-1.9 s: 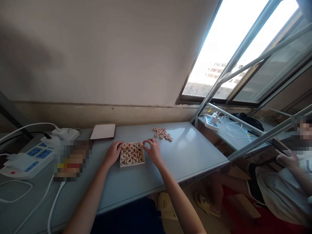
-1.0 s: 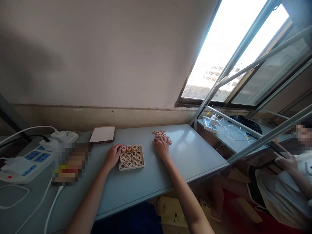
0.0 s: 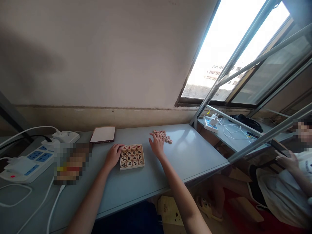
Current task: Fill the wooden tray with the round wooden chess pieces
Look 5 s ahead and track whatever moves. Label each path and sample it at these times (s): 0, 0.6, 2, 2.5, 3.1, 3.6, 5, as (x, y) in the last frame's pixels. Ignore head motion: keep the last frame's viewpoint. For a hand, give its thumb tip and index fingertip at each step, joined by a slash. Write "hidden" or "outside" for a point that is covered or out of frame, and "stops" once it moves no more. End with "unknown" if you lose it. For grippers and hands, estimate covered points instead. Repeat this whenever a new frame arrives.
left hand: (121, 147)/(124, 146) (121, 147)/(125, 146) (126, 150)/(126, 145) stops
right hand: (150, 138)/(150, 134) (153, 140)/(150, 139) (152, 142)/(152, 142) (134, 151)/(135, 151) (130, 154)/(131, 154) (152, 142)/(152, 137) (143, 146)/(141, 147)

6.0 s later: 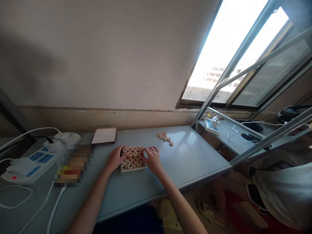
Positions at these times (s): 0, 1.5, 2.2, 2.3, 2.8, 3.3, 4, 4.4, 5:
round wooden chess piece: hidden hidden hidden hidden (159, 141) (159, 141) (156, 143) (155, 144) (131, 158)
round wooden chess piece: hidden hidden hidden hidden (148, 150) (125, 159) (125, 159) hidden hidden
left hand: (128, 152)/(127, 148) (128, 152)/(126, 148) (126, 150)/(126, 148) (127, 150)/(126, 148) (126, 150)/(127, 148) (125, 153)/(127, 146) (127, 157)/(126, 145) stops
right hand: (141, 154)/(142, 153) (141, 154)/(142, 155) (156, 140)/(157, 135) (156, 142)/(155, 137) (148, 151)/(147, 150) (127, 162)/(125, 162) (158, 144)/(159, 139) (156, 146)/(154, 144) (130, 163)/(129, 160)

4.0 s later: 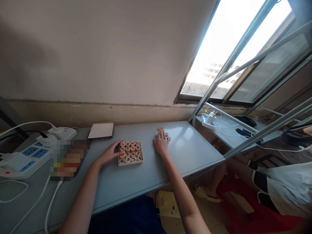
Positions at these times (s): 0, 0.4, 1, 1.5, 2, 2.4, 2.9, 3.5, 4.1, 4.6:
round wooden chess piece: hidden (168, 138) (168, 138) (168, 138) (168, 138) (168, 138) (168, 138) (168, 138) (161, 141) (156, 143)
round wooden chess piece: hidden hidden hidden hidden (162, 134) (153, 140) (136, 150) (133, 153) stops
round wooden chess piece: (154, 137) (153, 139) (128, 152) stops
right hand: (156, 139)/(157, 133) (154, 141)/(151, 139) (128, 157)/(127, 154) (128, 155)/(127, 154) (142, 143)/(140, 141) (162, 138)/(160, 136) (136, 153)/(136, 151) (134, 155)/(133, 154) (164, 139)/(164, 134) (157, 147)/(154, 143)

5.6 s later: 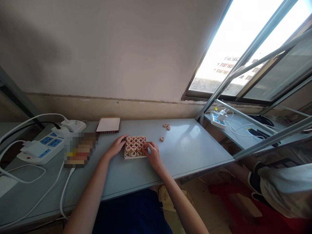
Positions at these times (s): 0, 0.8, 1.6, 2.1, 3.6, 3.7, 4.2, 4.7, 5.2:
square wooden tray: (136, 148) (136, 148) (136, 148) (137, 143) (137, 137) stops
round wooden chess piece: (168, 128) (168, 128) (168, 128) (168, 128) (168, 128) (168, 128) (168, 128) (157, 133) (145, 137)
round wooden chess piece: (162, 139) (162, 139) (162, 139) (162, 139) (130, 140) stops
left hand: (125, 141)/(129, 135) (127, 140)/(130, 136) (127, 140)/(128, 135) (121, 135)/(119, 128) (131, 145)/(125, 129) (131, 145)/(126, 129) (132, 145)/(126, 129) (128, 138)/(126, 130) (129, 139)/(126, 130)
right hand: (145, 149)/(142, 146) (146, 149)/(143, 147) (146, 151)/(148, 144) (144, 151)/(147, 141) (131, 145)/(130, 138) (130, 144)/(130, 139) (133, 141)/(131, 139) (166, 131)/(168, 126) (144, 140)/(143, 135)

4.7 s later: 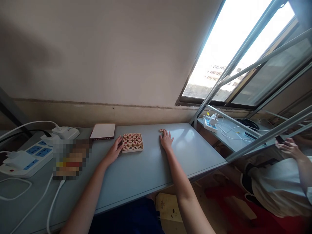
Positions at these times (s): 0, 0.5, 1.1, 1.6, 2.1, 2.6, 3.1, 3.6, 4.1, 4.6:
round wooden chess piece: hidden (163, 130) (163, 130) (163, 130) (163, 130) (163, 130) (163, 130) (157, 134) (151, 138) (141, 146)
round wooden chess piece: (161, 131) (161, 131) (161, 131) (156, 136) (151, 141) (137, 146) stops
round wooden chess piece: (152, 137) (141, 142) (130, 146) stops
right hand: (162, 136)/(163, 130) (140, 146)/(138, 141) (130, 148)/(129, 144) (158, 134)/(160, 129) (151, 144)/(150, 142) (135, 149)/(134, 144) (136, 147)/(135, 147) (157, 134)/(159, 127) (150, 138)/(150, 137) (141, 147)/(141, 144)

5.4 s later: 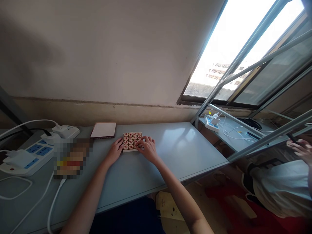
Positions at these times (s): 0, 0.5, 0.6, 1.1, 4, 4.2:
left hand: (123, 144)/(125, 139) (123, 144)/(124, 139) (123, 144)/(125, 139) (123, 144)/(125, 139) (78, 217)/outside (88, 180)/(88, 172)
right hand: (136, 147)/(137, 144) (137, 147)/(138, 144) (138, 146)/(139, 143) (144, 146)/(144, 144) (102, 140)/(101, 140) (108, 138)/(105, 137)

